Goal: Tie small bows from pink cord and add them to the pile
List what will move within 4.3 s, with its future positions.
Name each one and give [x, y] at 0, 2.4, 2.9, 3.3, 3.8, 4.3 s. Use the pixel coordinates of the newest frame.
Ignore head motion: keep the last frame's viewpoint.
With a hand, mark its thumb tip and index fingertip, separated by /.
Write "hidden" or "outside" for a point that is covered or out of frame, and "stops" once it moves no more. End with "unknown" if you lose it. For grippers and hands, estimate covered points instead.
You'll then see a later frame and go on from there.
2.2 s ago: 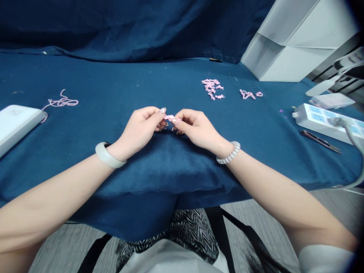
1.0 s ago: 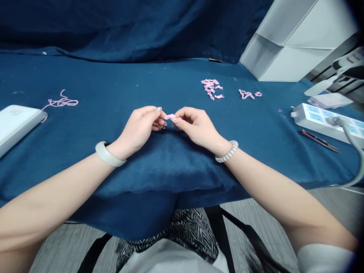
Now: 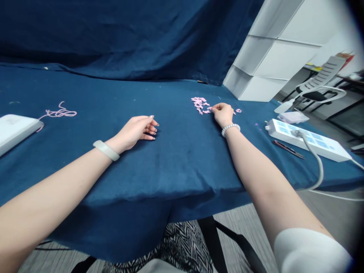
length of pink cord: [63, 112] hidden [67, 114] [91, 118] [158, 123] [175, 117]
left hand: [154, 117]/[157, 126] [89, 102]/[78, 110] [112, 102]/[104, 96] [137, 105]/[139, 99] [153, 120]/[167, 117] [160, 129]/[165, 125]

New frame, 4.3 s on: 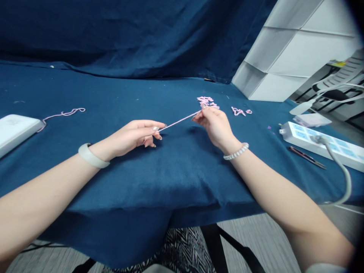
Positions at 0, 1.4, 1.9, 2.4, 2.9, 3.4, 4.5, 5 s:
length of pink cord: [179, 121] [192, 123] [185, 129] [181, 130] [173, 136] [172, 133] stops
left hand: [162, 133]/[168, 128] [138, 113]/[139, 115] [151, 123]/[150, 124] [159, 126]/[159, 125] [168, 132]/[168, 134] [174, 133]/[173, 136] [175, 138]/[175, 131] [176, 134]/[173, 129]
right hand: [200, 106]/[199, 118] [227, 101]/[231, 105] [209, 102]/[204, 110] [185, 121]/[186, 114] [172, 131]/[176, 135] [172, 131]/[174, 130] [172, 124]/[175, 133] [169, 123]/[174, 133]

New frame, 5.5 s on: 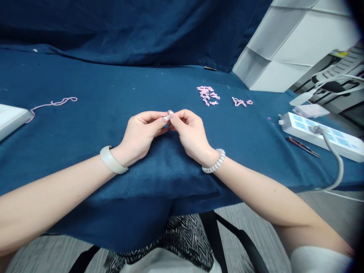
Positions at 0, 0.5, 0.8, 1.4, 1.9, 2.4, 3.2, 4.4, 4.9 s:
length of pink cord: [169, 117] [168, 116] [168, 116] [157, 115] [152, 107] [148, 114] [164, 129] [165, 130] [162, 134]
left hand: [173, 118]/[170, 116] [170, 116]/[170, 114] [170, 116]/[171, 116] [144, 94]/[143, 100] [129, 86]/[129, 91] [130, 86]/[127, 89] [158, 108]/[156, 111] [165, 111]/[162, 116] [168, 112]/[165, 119]
right hand: [167, 112]/[171, 122] [163, 116]/[170, 122] [164, 117]/[171, 124] [171, 113]/[172, 115] [173, 119]/[175, 116] [170, 130]/[167, 135] [174, 116]/[176, 122] [175, 112]/[180, 123] [169, 122]/[175, 127]

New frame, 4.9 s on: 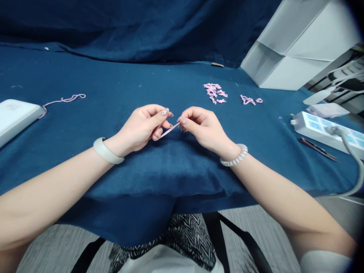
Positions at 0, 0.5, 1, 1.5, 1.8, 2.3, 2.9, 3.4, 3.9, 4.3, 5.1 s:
length of pink cord: [168, 132] [170, 133] [169, 138] [166, 141] [174, 124] [176, 130] [178, 129] [178, 131] [169, 139] [167, 137] [169, 142]
left hand: [175, 109]/[171, 116] [180, 120]/[175, 130] [182, 128]/[172, 137] [183, 133]/[172, 140] [181, 128]/[169, 134] [176, 127]/[174, 132] [178, 128]/[176, 133] [180, 131]/[176, 138] [184, 130]/[178, 139] [180, 123]/[175, 132] [184, 128]/[177, 110]
right hand: [176, 119]/[181, 125] [177, 120]/[178, 124] [175, 125]/[177, 126] [173, 130]/[174, 129] [174, 124]/[174, 121] [180, 132]/[180, 130] [184, 129]/[181, 132] [184, 131]/[182, 133] [182, 129]/[180, 134] [184, 125]/[181, 128] [177, 129]/[173, 131]

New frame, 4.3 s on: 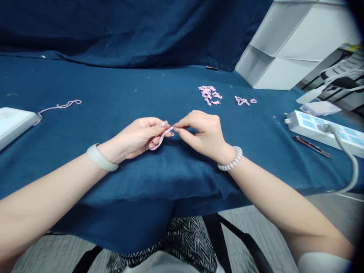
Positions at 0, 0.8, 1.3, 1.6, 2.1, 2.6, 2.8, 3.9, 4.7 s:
length of pink cord: [161, 140] [163, 145] [159, 155] [159, 155] [155, 149] [154, 152] [154, 152] [156, 153] [157, 154]
left hand: [173, 125]/[169, 134] [177, 130]/[171, 113] [176, 130]/[172, 113] [176, 128]/[172, 116] [170, 120]/[171, 130] [178, 131]/[171, 138] [177, 132]/[172, 139] [177, 132]/[170, 143] [177, 132]/[168, 143]
right hand: [178, 127]/[175, 130] [170, 132]/[167, 134] [168, 136]/[167, 135] [166, 135]/[167, 135] [172, 124]/[173, 131] [176, 116]/[172, 122] [177, 116]/[174, 121] [171, 136]/[168, 126] [171, 129]/[171, 127]

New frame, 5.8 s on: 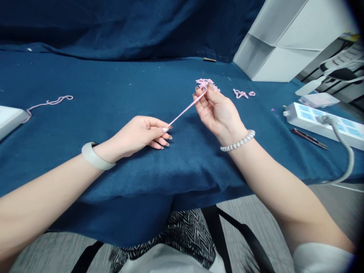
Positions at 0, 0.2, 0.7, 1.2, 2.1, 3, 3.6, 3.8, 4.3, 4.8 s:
length of pink cord: [187, 108] [198, 115] [189, 109] [190, 115] [170, 125] [168, 125] [166, 127] [165, 130] [166, 134] [167, 138]
left hand: [170, 131]/[172, 130] [171, 134]/[170, 136] [179, 132]/[178, 121] [175, 140]/[177, 140] [164, 114]/[162, 117] [169, 116]/[163, 104] [169, 121]/[160, 110] [169, 122]/[161, 112] [170, 122]/[167, 110] [174, 126]/[174, 128]
right hand: [205, 87]/[208, 86] [204, 86]/[209, 86] [189, 65]/[191, 78] [201, 71]/[204, 82] [168, 119]/[173, 122] [164, 115]/[171, 98] [162, 119]/[167, 104] [162, 120]/[165, 104] [161, 123]/[159, 109] [159, 130]/[156, 109]

